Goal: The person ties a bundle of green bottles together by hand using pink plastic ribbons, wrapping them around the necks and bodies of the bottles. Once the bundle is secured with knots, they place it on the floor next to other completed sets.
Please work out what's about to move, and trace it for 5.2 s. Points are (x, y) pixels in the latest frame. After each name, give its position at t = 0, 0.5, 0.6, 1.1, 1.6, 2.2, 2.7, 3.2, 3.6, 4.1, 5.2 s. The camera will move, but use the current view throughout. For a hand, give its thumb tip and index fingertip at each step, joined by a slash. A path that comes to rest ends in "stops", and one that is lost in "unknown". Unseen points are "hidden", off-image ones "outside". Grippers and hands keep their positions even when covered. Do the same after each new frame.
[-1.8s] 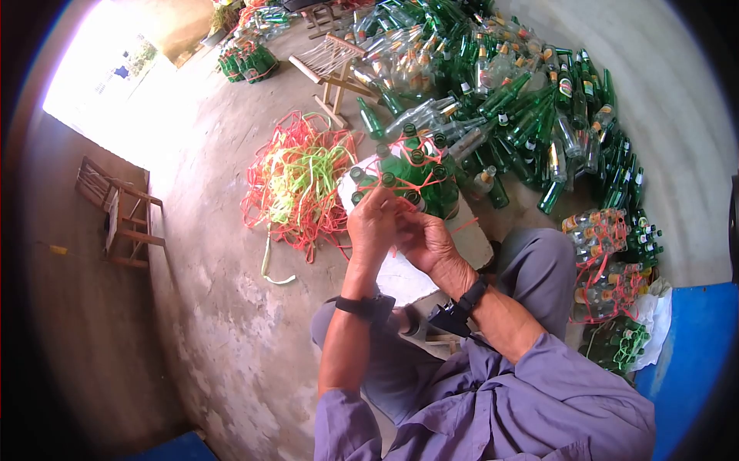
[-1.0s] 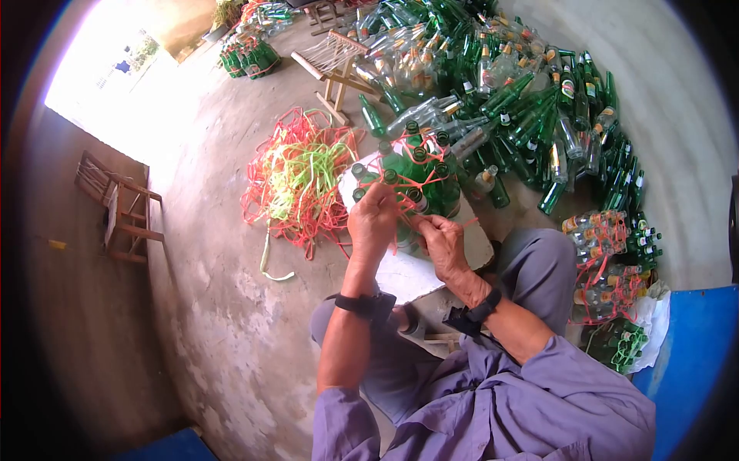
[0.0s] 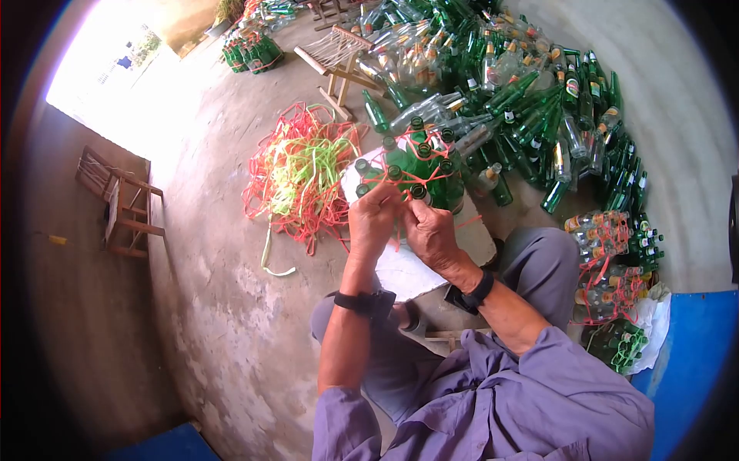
pink plastic ribbon: (404, 195) (403, 194) (404, 194) (405, 196) (404, 210) (409, 221) (411, 225) (414, 228) (412, 228) (406, 222) (410, 229)
left hand: (392, 199)/(398, 197) (393, 200)/(398, 197) (393, 201)/(399, 199) (394, 198)/(396, 196) (394, 200)/(398, 198) (401, 200)/(402, 198) (399, 200)/(401, 198) (374, 180)/(369, 176) (390, 173)/(378, 165) (384, 171)/(382, 172) (410, 240)/(403, 234)
right hand: (404, 210)/(406, 209) (402, 211)/(402, 196) (399, 207)/(399, 198) (401, 206)/(405, 204) (407, 222)/(408, 227) (417, 236)/(423, 244) (412, 262)/(416, 270) (428, 260)/(434, 270) (406, 269)/(413, 277) (381, 270)/(386, 281) (423, 280)/(431, 285)

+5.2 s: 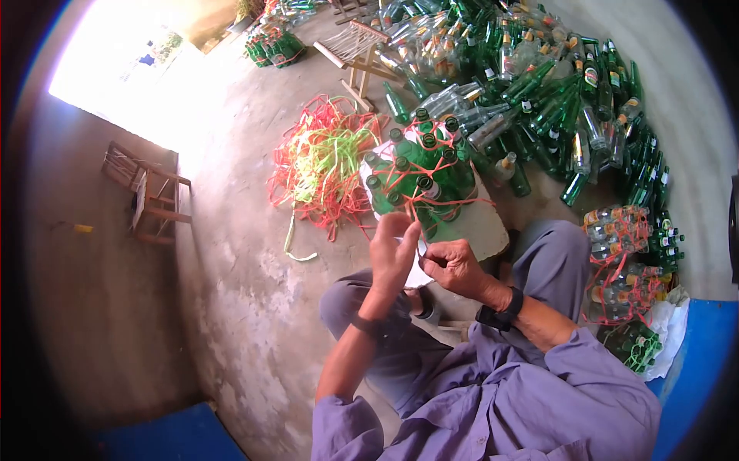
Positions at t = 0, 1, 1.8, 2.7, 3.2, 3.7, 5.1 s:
pink plastic ribbon: (412, 213) (404, 206) (401, 207) (408, 215) (409, 217) (415, 230) (407, 226)
left hand: (414, 224)/(408, 218) (406, 219)/(403, 214) (394, 167)/(372, 151) (397, 167)/(380, 150) (389, 167)/(379, 152) (360, 190)/(363, 181) (396, 219)/(391, 195)
right hand: (423, 262)/(432, 268) (409, 205)/(407, 224) (393, 215)/(393, 217) (408, 229)/(412, 238) (419, 241)/(421, 252) (429, 262)/(430, 270) (403, 270)/(402, 272)

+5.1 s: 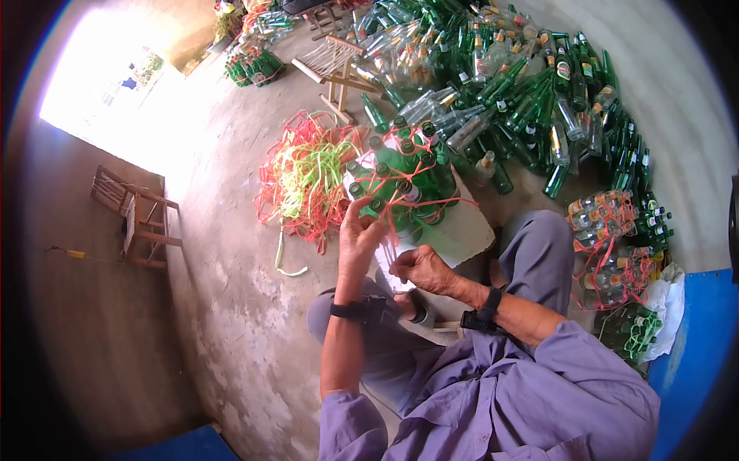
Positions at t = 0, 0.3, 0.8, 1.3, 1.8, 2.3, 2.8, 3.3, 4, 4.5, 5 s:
left hand: (381, 223)/(374, 200) (385, 215)/(381, 198) (384, 209)/(382, 198) (386, 209)/(382, 198) (385, 210)/(383, 199) (387, 210)/(383, 198) (385, 209)/(383, 198) (385, 204)/(384, 199) (384, 203)/(384, 197) (383, 223)/(375, 198) (372, 239)/(364, 210)
right hand: (391, 271)/(391, 274) (387, 275)/(386, 277) (397, 234)/(391, 234) (408, 206)/(400, 213) (418, 214)/(413, 217) (396, 230)/(393, 227) (400, 228)/(400, 244) (388, 230)/(388, 240) (385, 232)/(387, 247) (392, 237)/(392, 249) (394, 238)/(393, 247)

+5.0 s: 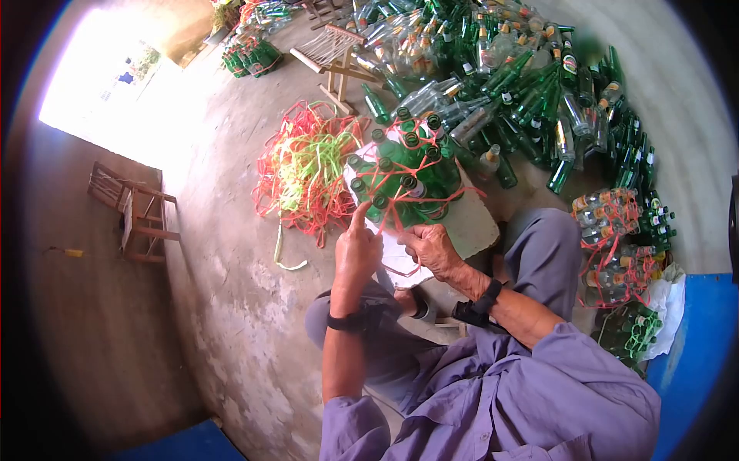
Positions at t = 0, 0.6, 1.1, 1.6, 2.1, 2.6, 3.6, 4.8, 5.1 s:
bundle of green glass bottles: (408, 169) (408, 169) (408, 169) (408, 173) (410, 172) (405, 177) (408, 183) (405, 185) (404, 189)
pink plastic ribbon: (391, 218) (391, 222) (391, 223) (402, 230) (398, 235) (390, 225) (382, 243) (380, 246) (378, 253)
left hand: (374, 237)/(367, 206) (381, 249)/(384, 245) (365, 247)/(357, 218) (396, 191)/(386, 164) (407, 193)/(387, 159) (343, 195)/(339, 187) (363, 199)/(356, 191) (354, 198)/(355, 190) (360, 207)/(353, 199)
right hand: (398, 236)/(397, 246) (402, 240)/(401, 249) (406, 243)/(406, 253) (405, 246)/(403, 255) (389, 258)/(386, 265) (488, 135)/(475, 146) (461, 147)/(445, 151) (475, 159)/(455, 159) (465, 171)/(451, 164)

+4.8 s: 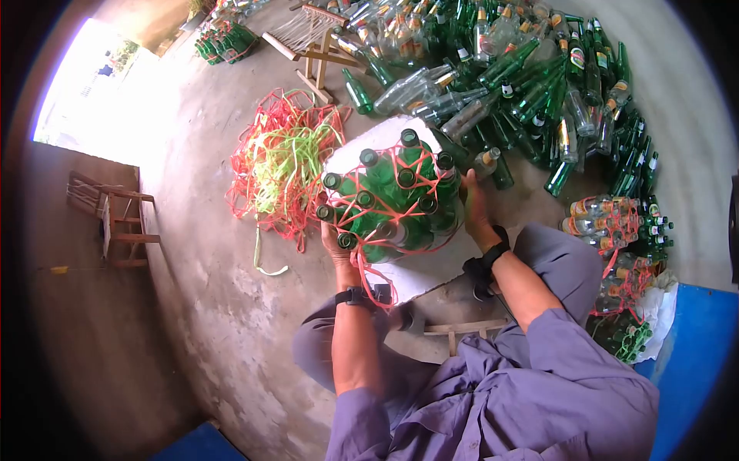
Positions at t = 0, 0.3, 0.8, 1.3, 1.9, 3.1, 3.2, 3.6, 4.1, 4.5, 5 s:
bundle of green glass bottles: (391, 199) (390, 200) (390, 198) (389, 199) (389, 198) (385, 213) (385, 210) (386, 211) (397, 214) stops
pink plastic ribbon: (364, 266) (362, 269) (354, 267) (352, 268) (352, 265) (301, 266) (299, 265) (302, 264) (285, 254) (286, 258) (316, 259)
left hand: (333, 215)/(334, 204) (340, 222)/(333, 212) (344, 217)/(335, 207) (343, 215)/(335, 205) (332, 215)/(334, 202) (316, 236)/(324, 222) (317, 237)/(322, 222) (317, 223)/(330, 212) (268, 224)/(278, 209) (276, 239)/(288, 225) (297, 261)/(303, 253)
right hand: (474, 170)/(450, 168) (460, 180)/(444, 171) (473, 168)/(450, 157) (473, 161)/(451, 154) (458, 162)/(433, 163) (460, 213)/(453, 203) (466, 218)/(457, 207) (487, 221)/(472, 223) (453, 251)/(456, 237) (450, 290)/(446, 272) (472, 312)/(461, 300)

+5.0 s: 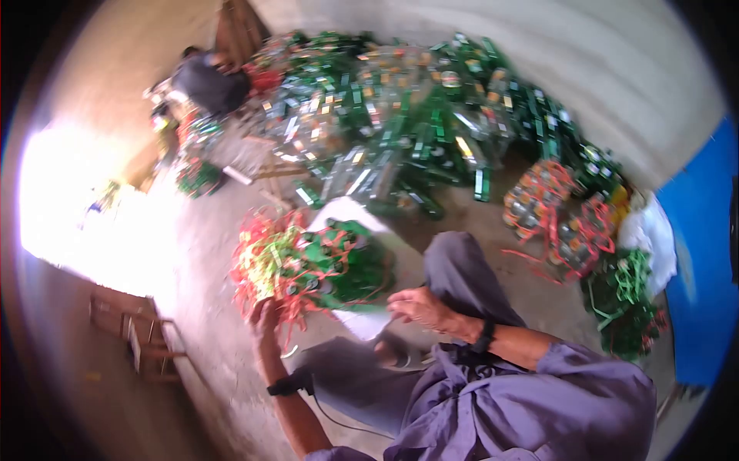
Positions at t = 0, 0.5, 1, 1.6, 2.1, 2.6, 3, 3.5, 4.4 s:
pink plastic ribbon: (289, 307) (289, 325) (293, 319) (297, 319) stops
left hand: (269, 302)/(274, 299) (283, 350)/(287, 345) (296, 346)/(299, 344) (306, 339)/(305, 341) (307, 340)/(309, 343) (307, 344)/(304, 344) (306, 346)/(302, 344) (303, 346)/(301, 344) (314, 319)/(319, 318)
right hand: (393, 304)/(389, 302) (391, 306)/(388, 304) (395, 319)/(392, 316) (439, 247)/(433, 247) (451, 228)/(446, 236) (356, 246)/(354, 240) (314, 270)/(299, 247) (310, 269)/(298, 244) (293, 274)/(309, 249)

